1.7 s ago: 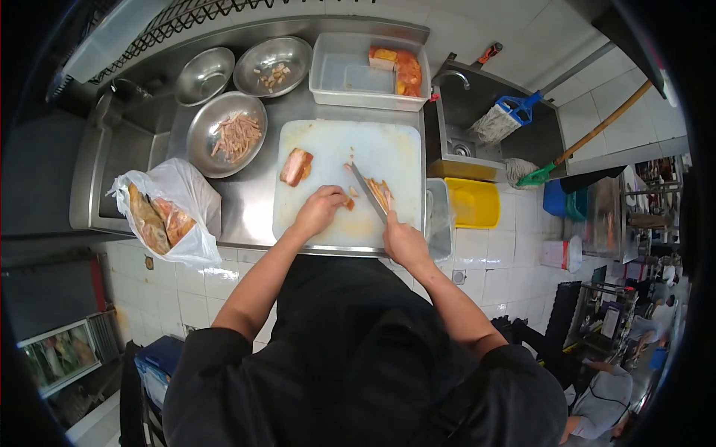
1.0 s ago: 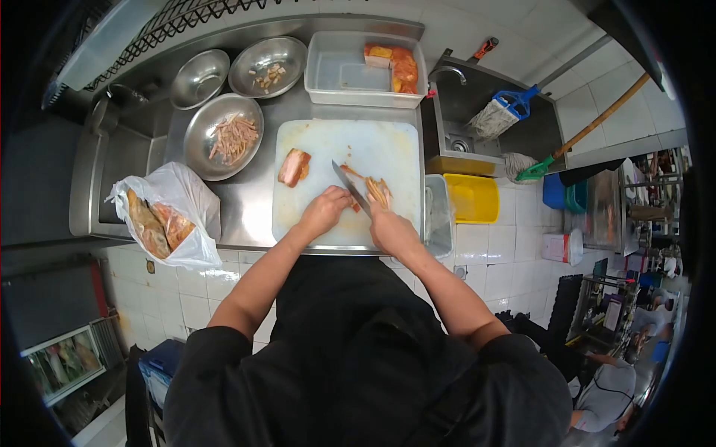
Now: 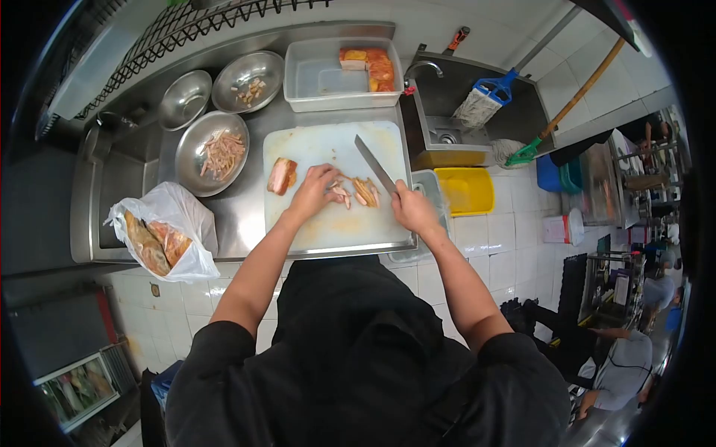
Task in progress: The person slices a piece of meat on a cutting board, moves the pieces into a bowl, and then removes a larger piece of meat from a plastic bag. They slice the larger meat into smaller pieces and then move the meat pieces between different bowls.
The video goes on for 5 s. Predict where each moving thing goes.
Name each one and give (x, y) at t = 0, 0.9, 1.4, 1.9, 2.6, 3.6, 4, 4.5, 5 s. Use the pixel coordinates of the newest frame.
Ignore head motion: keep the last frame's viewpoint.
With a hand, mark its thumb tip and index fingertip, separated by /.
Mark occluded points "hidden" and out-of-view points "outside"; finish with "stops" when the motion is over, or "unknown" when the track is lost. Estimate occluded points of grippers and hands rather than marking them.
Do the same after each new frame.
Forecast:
cleaver with dark handle: (379, 170) (391, 188) (372, 179) (370, 179) (361, 179) (349, 185) (347, 184) (348, 186) (345, 198)
small cut meat pieces: (354, 192) (363, 201) (363, 205) (361, 206) (356, 209) (349, 209) (348, 208) (346, 204) (353, 200)
left hand: (338, 193)/(339, 168) (366, 211)/(365, 190) (361, 212)/(367, 198) (355, 212)/(364, 199) (353, 215)/(359, 200) (346, 213)/(350, 200) (342, 212)/(346, 202) (341, 211)/(342, 199) (338, 211)/(338, 206)
right hand: (395, 195)/(399, 188) (403, 214)/(408, 207) (385, 212)/(387, 203) (381, 203)/(384, 194) (373, 213)/(375, 198) (368, 215)/(370, 203) (364, 208)/(367, 201) (367, 215)/(368, 198) (366, 231)/(366, 221)

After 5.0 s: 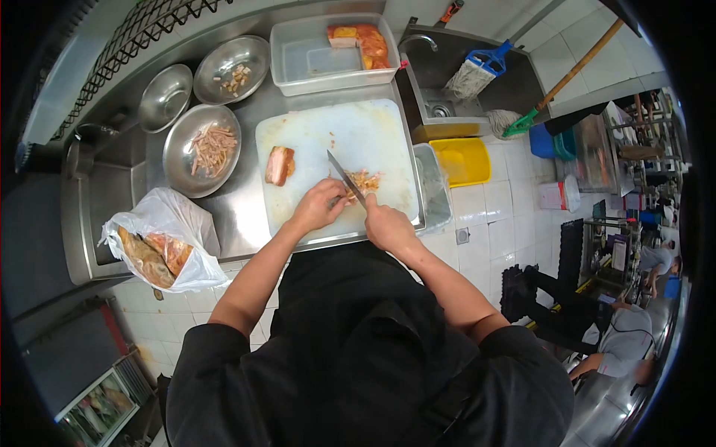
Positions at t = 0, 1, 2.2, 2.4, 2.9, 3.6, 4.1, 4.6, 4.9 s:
cleaver with dark handle: (350, 183) (353, 193) (334, 182) (329, 171) (321, 174) (318, 169) (375, 167) (384, 202) (359, 208)
small cut meat pieces: (358, 184) (358, 182) (356, 181) (358, 182) (356, 181) (355, 182) (352, 185) (361, 192) (309, 146)
left hand: (343, 197)/(343, 192) (346, 201)/(348, 191) (332, 203)/(336, 197) (331, 201)/(334, 196) (320, 198)/(322, 194) (315, 197)/(318, 194) (331, 176)/(316, 153) (377, 185)/(354, 159) (342, 167)/(336, 158)
right hand: (375, 216)/(374, 205) (377, 227)/(379, 218) (350, 208)/(353, 194) (347, 198)/(349, 188) (340, 202)/(344, 195) (328, 199)/(334, 192) (391, 204)/(394, 192) (386, 221)/(389, 220) (352, 217)/(356, 214)

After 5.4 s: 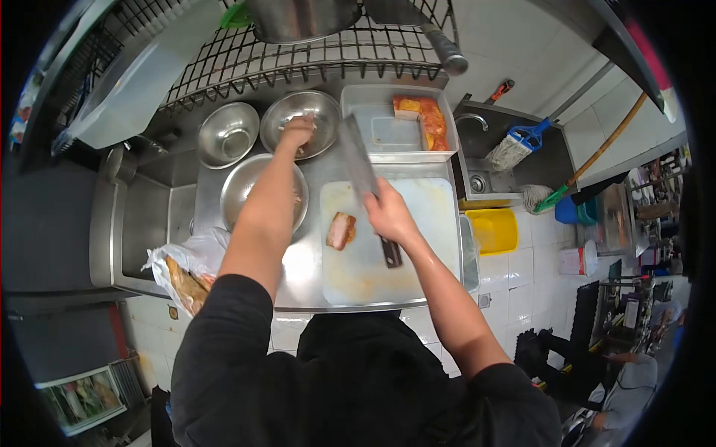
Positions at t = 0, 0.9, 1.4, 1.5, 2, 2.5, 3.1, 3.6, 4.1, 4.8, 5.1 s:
cleaver with dark handle: (364, 173) (419, 252) (408, 228) (407, 232) (415, 239) stops
large orange-brown ham: (221, 292) (221, 292) (221, 292) (221, 292) (197, 296) (191, 287) (194, 286) (209, 288) (253, 304) (388, 273) (379, 272)
clear plastic wrap: hidden hidden hidden hidden (190, 311) (182, 297) (185, 294) (203, 296) (247, 311) (392, 270) (377, 271)
white plastic bag: (188, 272) (188, 272) (218, 270) (218, 268) (226, 261) (231, 258) (244, 259) (217, 279) stops
left hand: (310, 111)/(306, 115) (272, 146)/(264, 139) (196, 299)/(174, 299) (187, 299)/(173, 297) (171, 286)/(171, 274) (169, 259)/(180, 259) (179, 255)/(184, 254) (179, 290)/(192, 280) (212, 316)/(224, 291) (363, 268)/(367, 253) (349, 257)/(359, 249)
right hand: (367, 190)/(372, 184) (426, 276)/(431, 268) (421, 263)/(425, 249) (393, 274)/(394, 261) (194, 312)/(195, 292) (176, 315)/(188, 285) (183, 310)/(187, 266) (192, 310)/(191, 263) (265, 302)/(262, 260) (410, 248)/(407, 253) (358, 251)/(360, 251)

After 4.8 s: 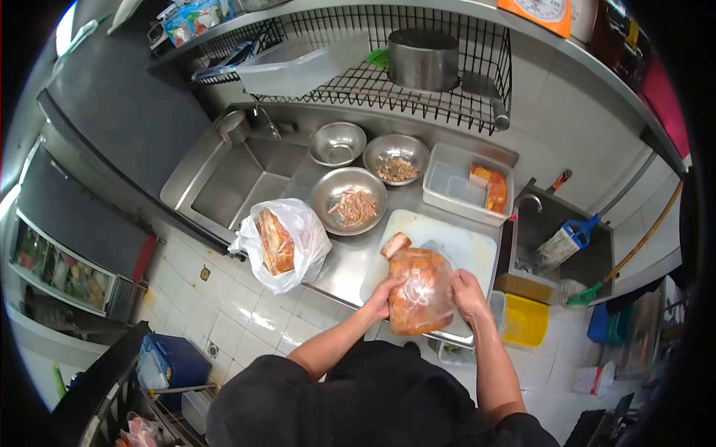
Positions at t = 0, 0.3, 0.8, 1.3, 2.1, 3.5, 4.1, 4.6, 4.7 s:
large orange-brown ham: (421, 291) (414, 289) (420, 286) (419, 288) (418, 288) (418, 285) (427, 270) (490, 284) (494, 283)
clear plastic wrap: (425, 288) (414, 287) (426, 283) (419, 285) (423, 280) (418, 281) (424, 273) (452, 277) (456, 283)
left hand: (403, 276)/(411, 270) (395, 270)/(404, 270) (432, 268)/(424, 245) (432, 266)/(430, 255) (432, 257)/(427, 255) (383, 274)/(391, 266) (407, 253)/(410, 247) (419, 256)/(413, 251) (420, 267)/(414, 262)
right hand: (447, 272)/(442, 277) (406, 257)/(407, 261) (451, 271)/(457, 276) (422, 303)/(434, 306) (445, 255)/(444, 252) (503, 280)/(503, 288) (431, 283)/(433, 267) (504, 307)/(491, 278) (510, 305)/(498, 275)

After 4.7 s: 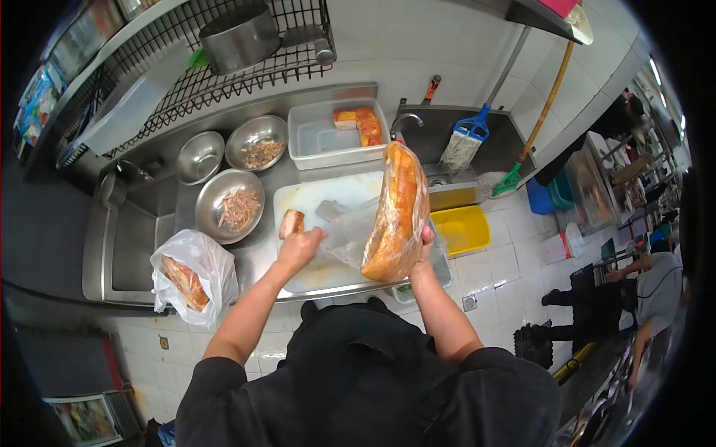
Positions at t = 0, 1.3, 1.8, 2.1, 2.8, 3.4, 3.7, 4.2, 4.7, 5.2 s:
cleaver with dark handle: (341, 216) (341, 216) (341, 216) (341, 216) (341, 216) (341, 216) (391, 215) (414, 201) (444, 205) (456, 218)
large orange-brown ham: (396, 212) (292, 205) (289, 186) (327, 218) (317, 242) (320, 242) (326, 241) (328, 242) (328, 243) (335, 241)
clear plastic wrap: (358, 231) (347, 213) (365, 181) (352, 132) (454, 214) (442, 222) (421, 238) stops
left hand: (321, 232)/(313, 231) (271, 206)/(284, 194) (249, 197)/(274, 174) (289, 216)/(304, 198) (306, 225)/(311, 218) (312, 224)/(302, 216) (345, 224)/(310, 207) (348, 228)/(317, 204) (349, 215)/(324, 199) (341, 269)/(307, 220)
right hand: (424, 226)/(398, 203) (370, 197)/(390, 203) (400, 167)/(403, 171) (371, 100)/(368, 100) (479, 188)/(481, 185) (448, 221)/(449, 215) (381, 240)/(388, 230) (426, 234)/(427, 223) (418, 241)/(423, 246) (415, 247)/(415, 253)

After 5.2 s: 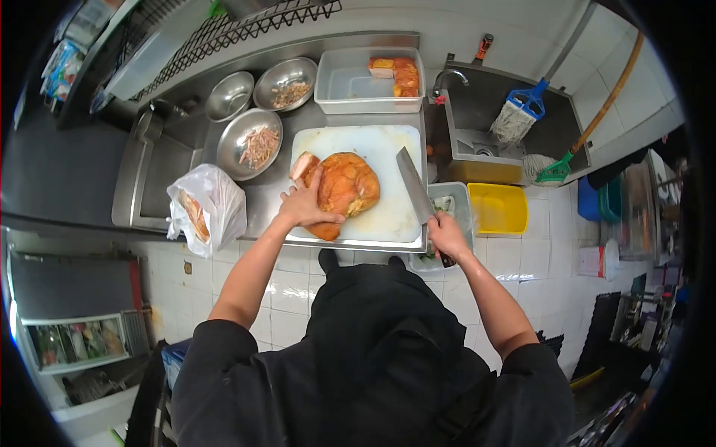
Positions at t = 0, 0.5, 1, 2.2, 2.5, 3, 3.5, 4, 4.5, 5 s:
cleaver with dark handle: (417, 192) (396, 171) (413, 185) (344, 137) (346, 132) (358, 150) (365, 157) (376, 175) (366, 145) (355, 135)
large orange-brown ham: (340, 192) (366, 197) (360, 188) (343, 174) (343, 174) (346, 175) (348, 175) (352, 177) (345, 174) (345, 173)
left hand: (341, 222)/(318, 165) (367, 197)/(324, 180) (385, 224)/(382, 178) (356, 148)/(352, 138) (355, 148)/(350, 136) stops
right hand: (429, 215)/(428, 222) (405, 194)/(408, 195) (425, 215)/(431, 208) (362, 169)/(369, 167) (362, 162)/(369, 158) (376, 181)/(380, 172) (386, 199)/(388, 192) (394, 219)/(394, 212) (377, 175)/(381, 169) (372, 167)/(375, 164)

